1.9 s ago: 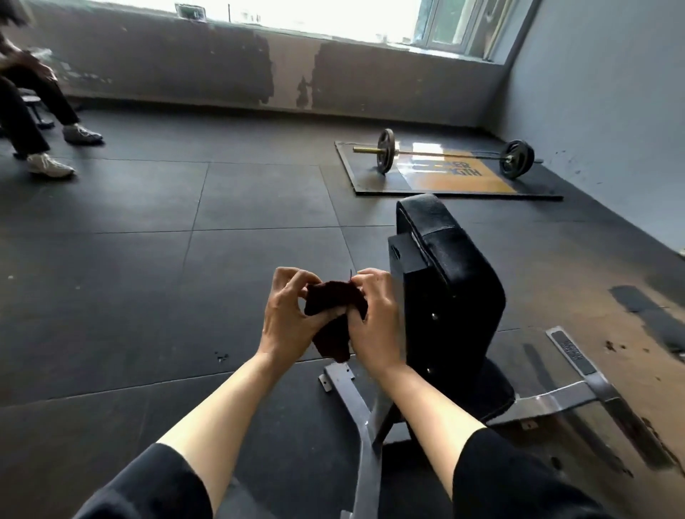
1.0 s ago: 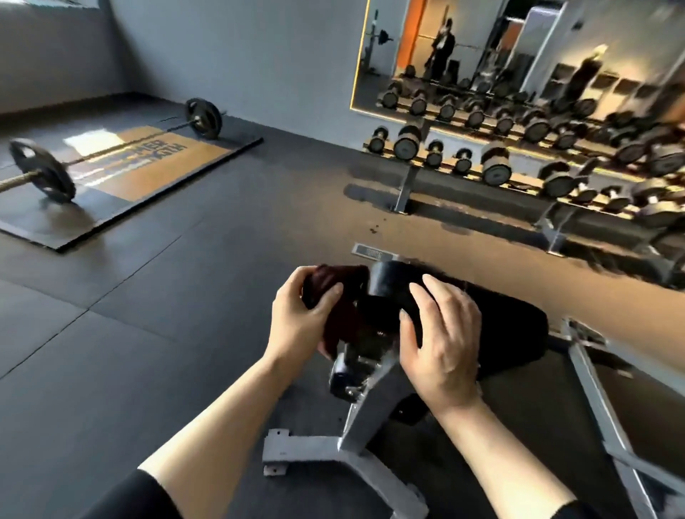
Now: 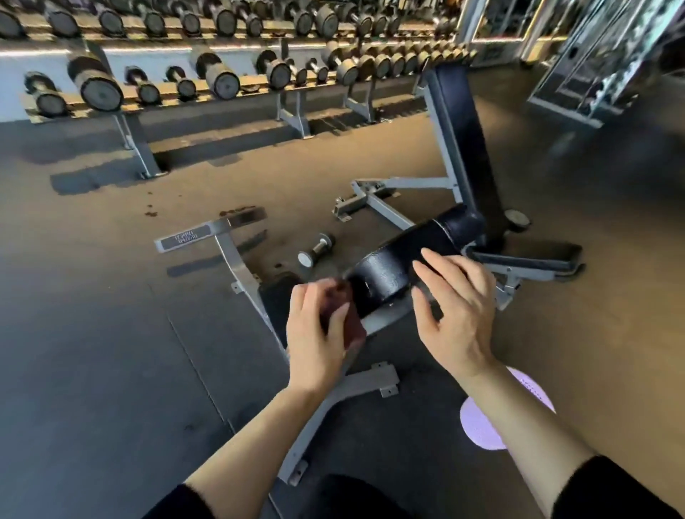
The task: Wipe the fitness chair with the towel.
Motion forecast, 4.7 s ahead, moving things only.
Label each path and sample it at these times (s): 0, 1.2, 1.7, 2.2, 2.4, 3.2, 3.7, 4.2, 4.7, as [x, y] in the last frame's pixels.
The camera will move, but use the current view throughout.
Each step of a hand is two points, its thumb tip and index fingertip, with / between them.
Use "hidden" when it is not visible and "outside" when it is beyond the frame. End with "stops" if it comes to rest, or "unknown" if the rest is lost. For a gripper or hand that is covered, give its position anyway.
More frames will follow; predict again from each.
dark red towel: [338, 310] [336, 335] [353, 310] [340, 284] [357, 280] [336, 327] [338, 316] [338, 300] [344, 294]
left hand: [338, 305]/[336, 287] [336, 328]/[330, 323] [361, 307]/[345, 291] [356, 280]/[338, 276] [370, 302]/[364, 279] [334, 326]/[333, 307] [338, 314]/[332, 295] [343, 296]/[338, 279] [343, 302]/[351, 279]
right hand: [419, 282]/[418, 259] [428, 308]/[413, 269] [427, 309]/[412, 267] [426, 310]/[412, 267] [424, 312]/[414, 268] [415, 317]/[412, 271] [410, 321]/[413, 275] stops

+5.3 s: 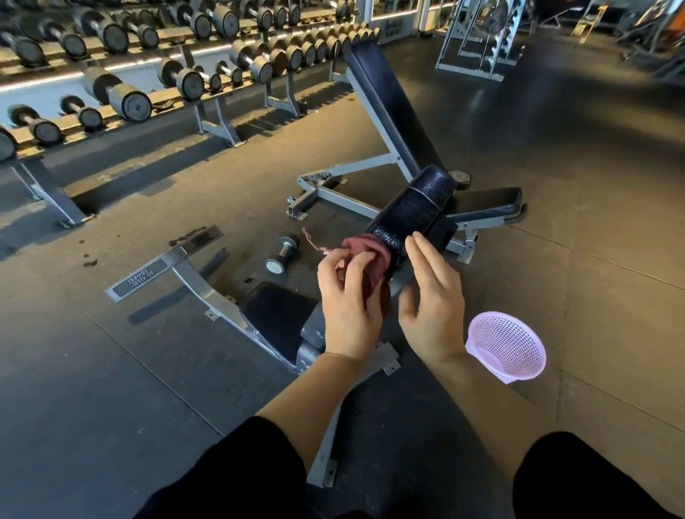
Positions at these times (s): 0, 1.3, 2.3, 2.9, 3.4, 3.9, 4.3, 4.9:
dark red towel: [364, 262] [346, 277] [347, 291] [340, 288] [344, 287] [330, 293] [336, 276] [325, 315]
left hand: [377, 275]/[369, 252] [362, 292]/[348, 270] [357, 298]/[341, 275] [352, 297]/[343, 283] [344, 295]/[332, 270] [322, 300]/[315, 277] [344, 290]/[339, 286] [328, 321]/[324, 312]
right hand: [414, 287]/[413, 238] [407, 288]/[395, 251] [406, 294]/[394, 250] [411, 295]/[393, 252] [412, 294]/[394, 253] [413, 293]/[392, 252] [404, 296]/[402, 259] [371, 340]/[371, 301]

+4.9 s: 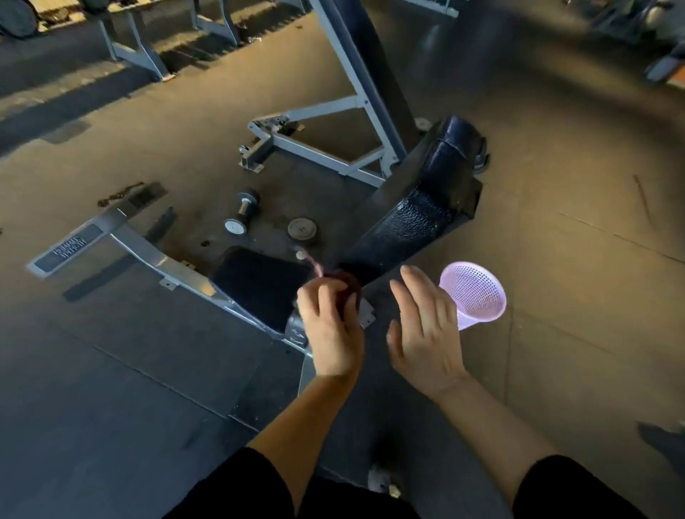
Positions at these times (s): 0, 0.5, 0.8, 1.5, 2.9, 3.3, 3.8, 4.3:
dark red towel: [341, 290] [341, 329] [357, 329] [369, 282] [382, 267] [385, 280] [355, 292] [358, 281]
left hand: [345, 296]/[341, 287] [352, 333]/[339, 319] [350, 337]/[357, 321] [301, 288]/[329, 257] [314, 270]/[355, 240] [313, 278]/[352, 246] [297, 279]/[338, 254] [296, 280]/[336, 254]
right hand: [401, 315]/[400, 274] [365, 357]/[366, 320] [345, 326]/[372, 295] [351, 298]/[373, 280] [360, 281]/[387, 267] [368, 288]/[400, 276] [341, 302]/[365, 288] [342, 285]/[366, 273]

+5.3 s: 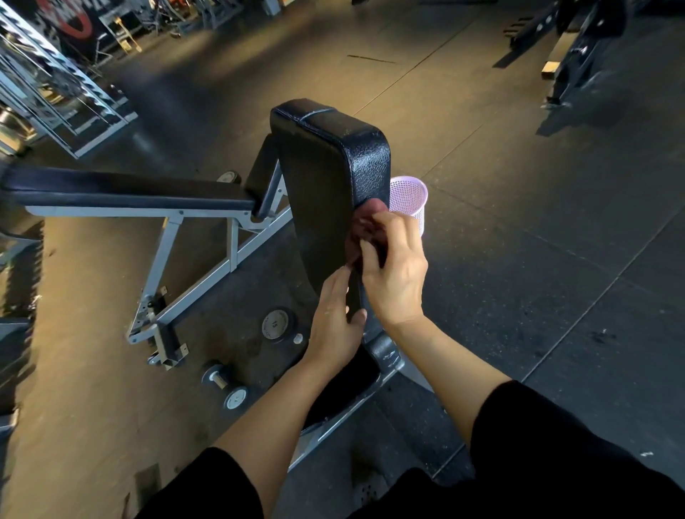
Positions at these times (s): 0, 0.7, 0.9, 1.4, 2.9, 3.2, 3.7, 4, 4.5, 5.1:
dark red towel: [367, 229] [382, 287] [377, 261] [382, 292] [385, 307] [373, 275] [372, 303] [380, 258] [369, 263] [382, 330]
left hand: [362, 312]/[350, 262] [361, 320]/[353, 273] [361, 323]/[354, 275] [353, 322]/[353, 273] [346, 312]/[338, 271] [355, 317]/[350, 274] [349, 318]/[340, 277] [355, 316]/[346, 275] [358, 320]/[349, 280] [358, 342]/[350, 299]
right hand: [373, 247]/[377, 221] [395, 298]/[387, 279] [386, 273]/[381, 257] [394, 299]/[384, 282] [395, 306]/[387, 287] [379, 289]/[370, 267] [375, 304]/[373, 289] [386, 251]/[401, 226] [363, 272]/[365, 256] [388, 320]/[386, 312]

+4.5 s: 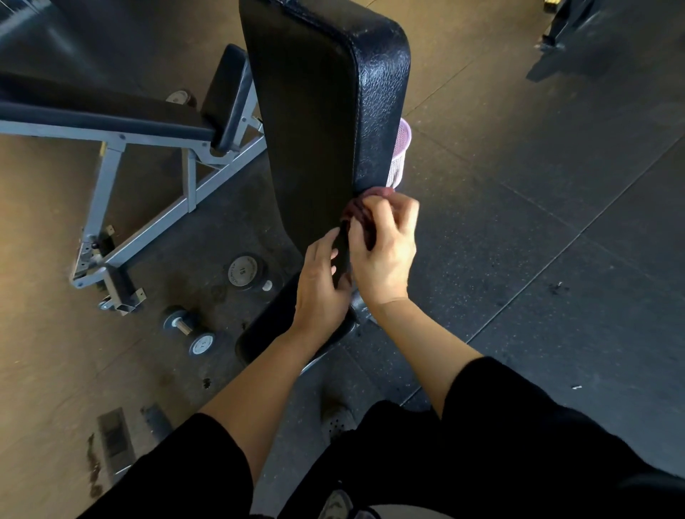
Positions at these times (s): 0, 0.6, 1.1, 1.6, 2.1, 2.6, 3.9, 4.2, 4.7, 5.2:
dark red towel: [366, 211] [369, 285] [378, 253] [370, 261] [362, 277] [364, 296] [370, 275] [380, 266] [374, 252] [370, 202]
left hand: [346, 275]/[338, 230] [343, 297]/[336, 250] [332, 301]/[335, 252] [327, 308]/[338, 266] [330, 313]/[338, 269] [333, 318]/[339, 272] [330, 324]/[341, 285] [333, 319]/[339, 278] [337, 301]/[338, 254] [333, 272]/[333, 218]
right hand: [358, 221]/[361, 203] [376, 274]/[374, 266] [385, 243]/[391, 232] [373, 254]/[377, 239] [369, 269]/[364, 264] [375, 287]/[371, 272] [356, 293]/[357, 278] [365, 274]/[366, 265] [355, 272]/[364, 250] [356, 236]/[366, 207]

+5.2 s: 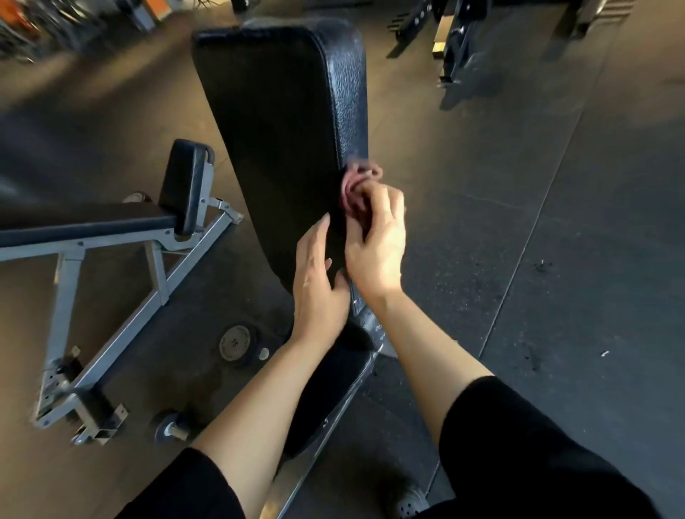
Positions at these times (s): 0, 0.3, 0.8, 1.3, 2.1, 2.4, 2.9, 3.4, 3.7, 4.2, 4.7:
dark red towel: [359, 189] [370, 205] [371, 263] [371, 308] [371, 314] [369, 327] [399, 342] [385, 328] [374, 317] [376, 321] [382, 325]
left hand: [341, 274]/[327, 216] [340, 272]/[330, 212] [338, 327]/[336, 281] [340, 339]/[337, 294] [361, 358]/[346, 314] [360, 356]/[348, 315] [367, 369]/[350, 341] [369, 343]/[352, 326] [369, 342]/[357, 323] stops
right hand: [355, 227]/[356, 196] [364, 194]/[373, 199] [356, 289]/[355, 281] [369, 323]/[368, 301] [369, 323]/[370, 314] [370, 341]/[366, 329] [400, 346]/[399, 335] [392, 339]/[382, 325] [381, 327]/[367, 317] [384, 333]/[372, 319] [386, 339]/[376, 328]

